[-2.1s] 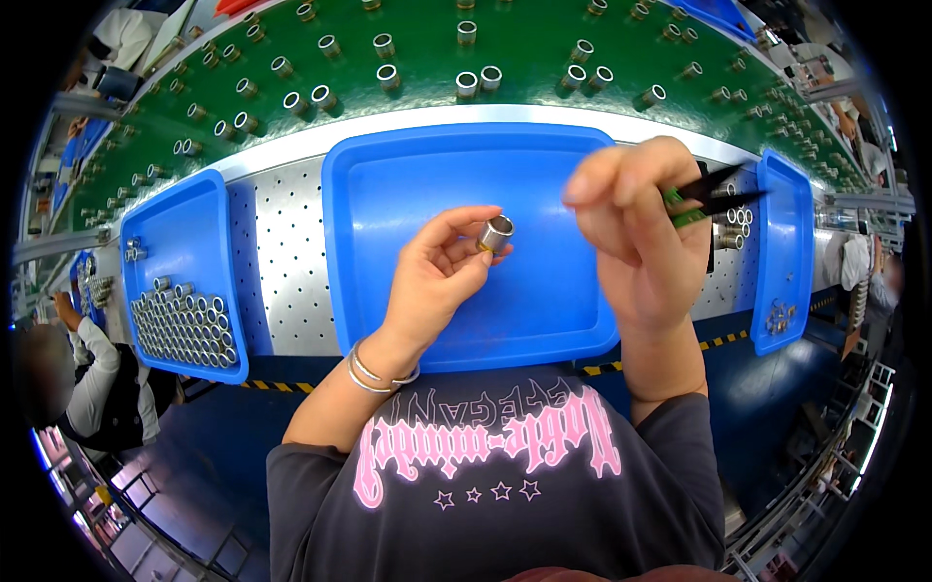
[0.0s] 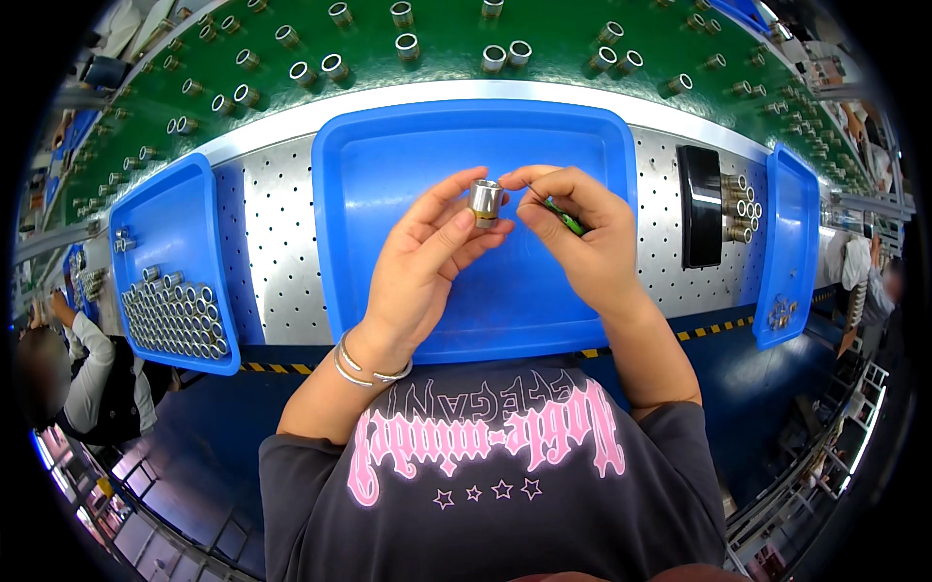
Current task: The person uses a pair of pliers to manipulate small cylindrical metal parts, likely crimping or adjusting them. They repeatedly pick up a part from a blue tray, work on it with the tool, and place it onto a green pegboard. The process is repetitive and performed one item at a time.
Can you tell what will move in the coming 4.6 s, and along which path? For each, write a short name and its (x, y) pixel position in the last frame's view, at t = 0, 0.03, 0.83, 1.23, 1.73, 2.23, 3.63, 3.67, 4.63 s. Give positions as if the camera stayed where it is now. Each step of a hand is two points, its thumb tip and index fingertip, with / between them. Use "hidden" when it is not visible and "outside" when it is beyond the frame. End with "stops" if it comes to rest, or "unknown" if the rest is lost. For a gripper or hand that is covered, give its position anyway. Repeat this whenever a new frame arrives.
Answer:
green-handled snips: (559, 215) (559, 215) (542, 236) (585, 208) (537, 231) (556, 230) (697, 96) (690, 103) (593, 215)
silver cylindrical metal part: (485, 202) (486, 202) (487, 216) (483, 205) (480, 208) (481, 209) (613, 31) stops
silver cylindrical metal part: (679, 83) (679, 83) (679, 83) (679, 83) (679, 83) (679, 83) (685, 85) (678, 90) (530, 216)
left hand: (470, 209)/(480, 172) (469, 208)/(479, 173) (491, 236)/(498, 189) (487, 227)/(489, 178) (490, 232)/(483, 174) (497, 236)/(486, 176) (500, 256)/(511, 233) (498, 252)/(508, 231) (502, 233)/(496, 184)
right hand: (527, 220)/(525, 199) (528, 219)/(525, 198) (534, 237)/(528, 214) (552, 221)/(558, 185) (524, 235)/(521, 215) (535, 232)/(532, 216) (684, 87)/(676, 87) (677, 90)/(667, 89) (549, 240)/(551, 237)

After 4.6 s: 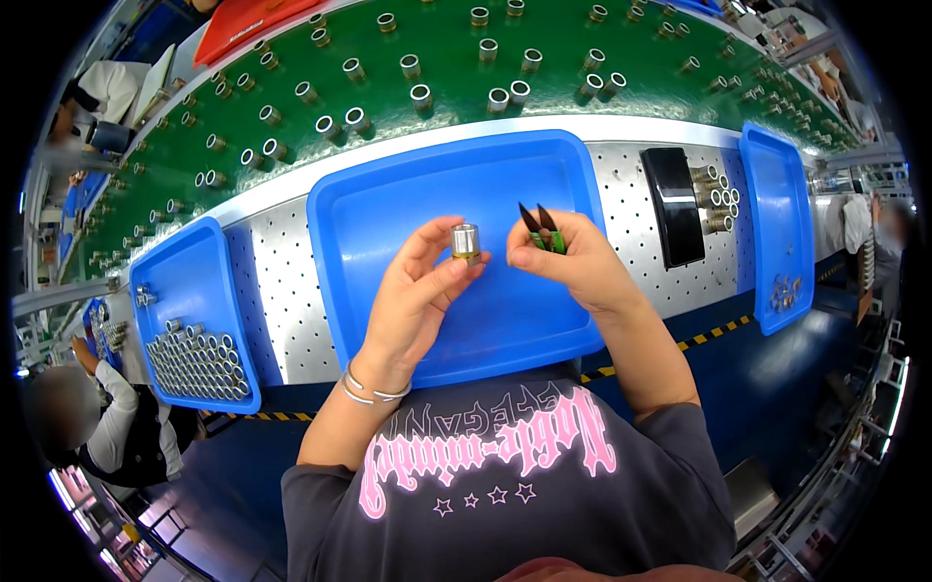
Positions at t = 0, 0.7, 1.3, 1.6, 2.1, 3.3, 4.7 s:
green-handled snips: (545, 233) (552, 236) (568, 216) (573, 204) (577, 174) (628, 219) (521, 248)
silver cylindrical metal part: (465, 242) (453, 232) (481, 252) (485, 252) (493, 261) (478, 261) (458, 240)
left hand: (467, 263)/(461, 221) (456, 246)/(451, 207) (481, 272)/(475, 221) (488, 275)/(478, 224) (493, 283)/(476, 214) (479, 277)/(477, 233) (464, 256)/(457, 217)
right hand: (507, 262)/(512, 259) (520, 252)/(520, 243) (532, 217)/(534, 213) (536, 216)/(532, 219) (549, 168)/(541, 175) (558, 215)/(551, 202) (494, 262)/(496, 243)

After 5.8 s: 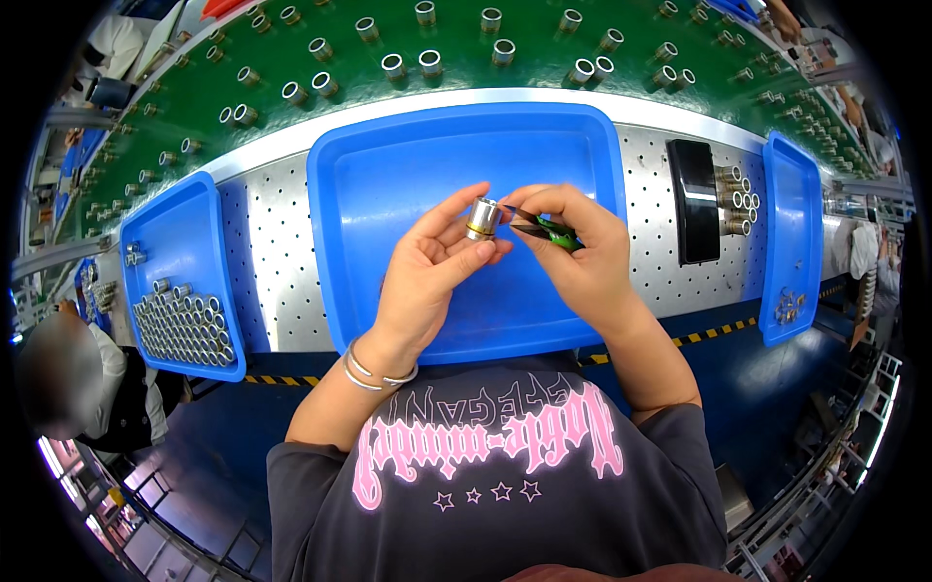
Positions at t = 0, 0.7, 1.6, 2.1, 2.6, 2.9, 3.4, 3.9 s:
green-handled snips: (548, 228) (598, 213) (541, 244) (569, 236) (584, 25) (664, 59) (676, 79) (673, 89)
silver cylindrical metal part: (484, 218) (487, 231) (485, 229) (504, 234) (585, 21) (630, 23) stops
pair of silver cylindrical metal parts: (674, 77) (674, 77) (674, 77) (674, 77) (674, 77) (675, 75) (675, 73) (618, 70)
left hand: (486, 240)/(484, 188) (486, 245)/(497, 200) (493, 251)/(480, 190) (506, 260)/(493, 196) (502, 265)/(503, 221) (492, 269)/(500, 236) (505, 280)/(513, 247) (559, 92)/(568, 47)
right hand: (525, 231)/(521, 208) (567, 213)/(570, 184) (521, 248)/(516, 225) (530, 241)/(528, 222) (567, 28)/(573, 26) (652, 56)/(657, 51) (653, 71)/(657, 73) (654, 73)/(651, 70)

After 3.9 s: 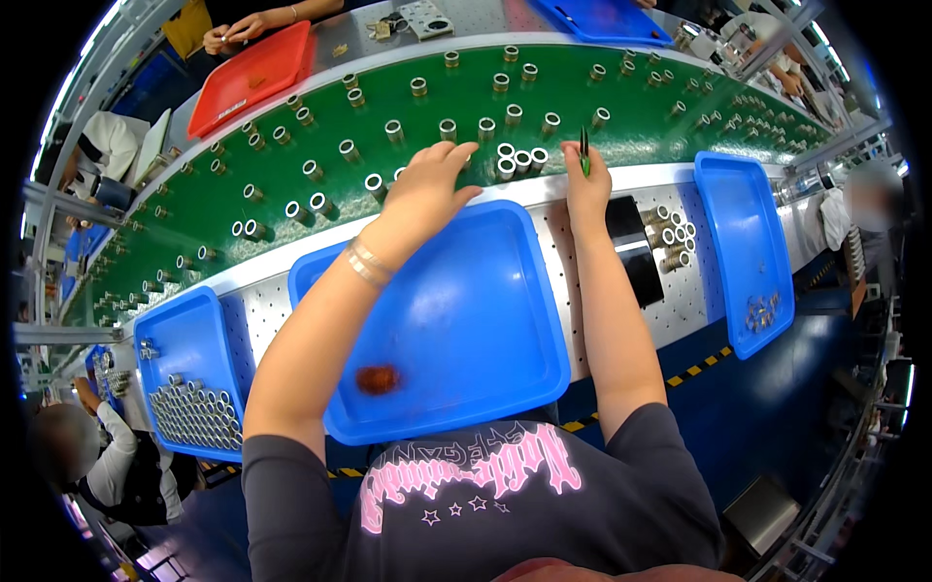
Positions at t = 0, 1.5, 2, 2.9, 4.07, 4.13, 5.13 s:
green-handled snips: (584, 154) (579, 150) (454, 182) (439, 305) (446, 328) (435, 331) (449, 302)
pair of silver cylindrical metal parts: (521, 159) (201, 343) (202, 354) (204, 376) stops
silver cylindrical metal part: (395, 180) (395, 180) (433, 171) (408, 312) (399, 320) (401, 322) (405, 337)
left hand: (476, 193)/(475, 151) (210, 337)/(203, 332) (226, 340)/(216, 332) (406, 334)/(394, 290) (386, 341)/(380, 297) (394, 346)/(381, 299) (395, 359)/(390, 310)
right hand: (563, 146)/(562, 143) (565, 149)/(560, 148) (453, 184)/(452, 174) (412, 320)/(401, 298) (418, 339)/(417, 326) (412, 338)/(409, 323) (420, 313)/(427, 316)

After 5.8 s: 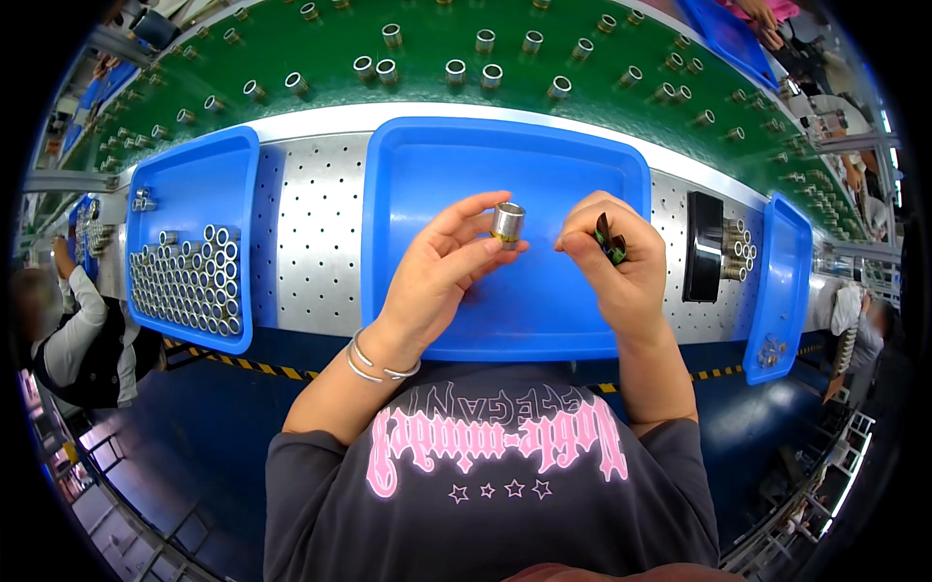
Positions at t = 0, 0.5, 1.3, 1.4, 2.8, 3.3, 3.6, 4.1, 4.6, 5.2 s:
green-handled snips: (609, 243) (607, 242) (554, 243) (547, 245) (624, 212) (558, 237) (558, 242) (559, 244) (565, 241) (581, 226)
left hand: (496, 239)/(505, 197) (510, 258)/(515, 210) (506, 246)/(503, 194) (508, 248)/(504, 195) (509, 255)/(511, 206) (495, 229)/(494, 190) (506, 241)/(501, 195) stops
right hand: (559, 239)/(565, 242) (556, 237)/(554, 241) (526, 248)/(523, 219) (526, 249)/(522, 223) (574, 205)/(575, 197) (538, 243)/(541, 221) (542, 247)/(546, 232) (544, 247)/(546, 233) (546, 246)/(545, 224) (548, 224)/(550, 216)

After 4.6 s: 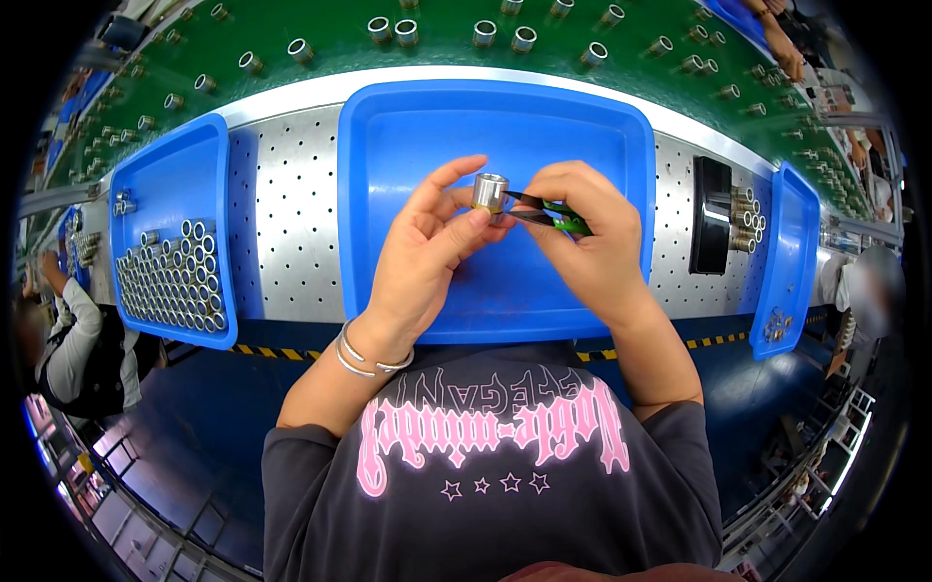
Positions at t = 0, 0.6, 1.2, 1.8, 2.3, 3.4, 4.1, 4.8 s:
green-handled snips: (553, 214) (572, 196) (572, 225) (556, 224) (551, 225) (675, 63) (555, 192) (586, 213)
silver cylindrical metal part: (488, 194) (490, 192) (498, 207) (497, 194) (515, 202) (665, 55) (674, 30) (674, 30)
silver cylindrical metal part: (594, 54) (594, 54) (594, 54) (594, 54) (594, 54) (594, 54) (518, 197) (509, 187)
left hand: (485, 211)/(487, 166) (487, 213)/(488, 165) (494, 229)/(499, 174) (493, 219)/(483, 162) (504, 233)/(489, 165) (506, 247)/(516, 225) (508, 226)/(504, 167) (492, 205)/(492, 157)
right hand: (533, 220)/(529, 196) (534, 195)/(536, 186) (550, 220)/(542, 199) (538, 235)/(541, 206) (534, 231)/(535, 214) (657, 54)/(660, 51) (526, 203)/(517, 181) (549, 225)/(550, 223)

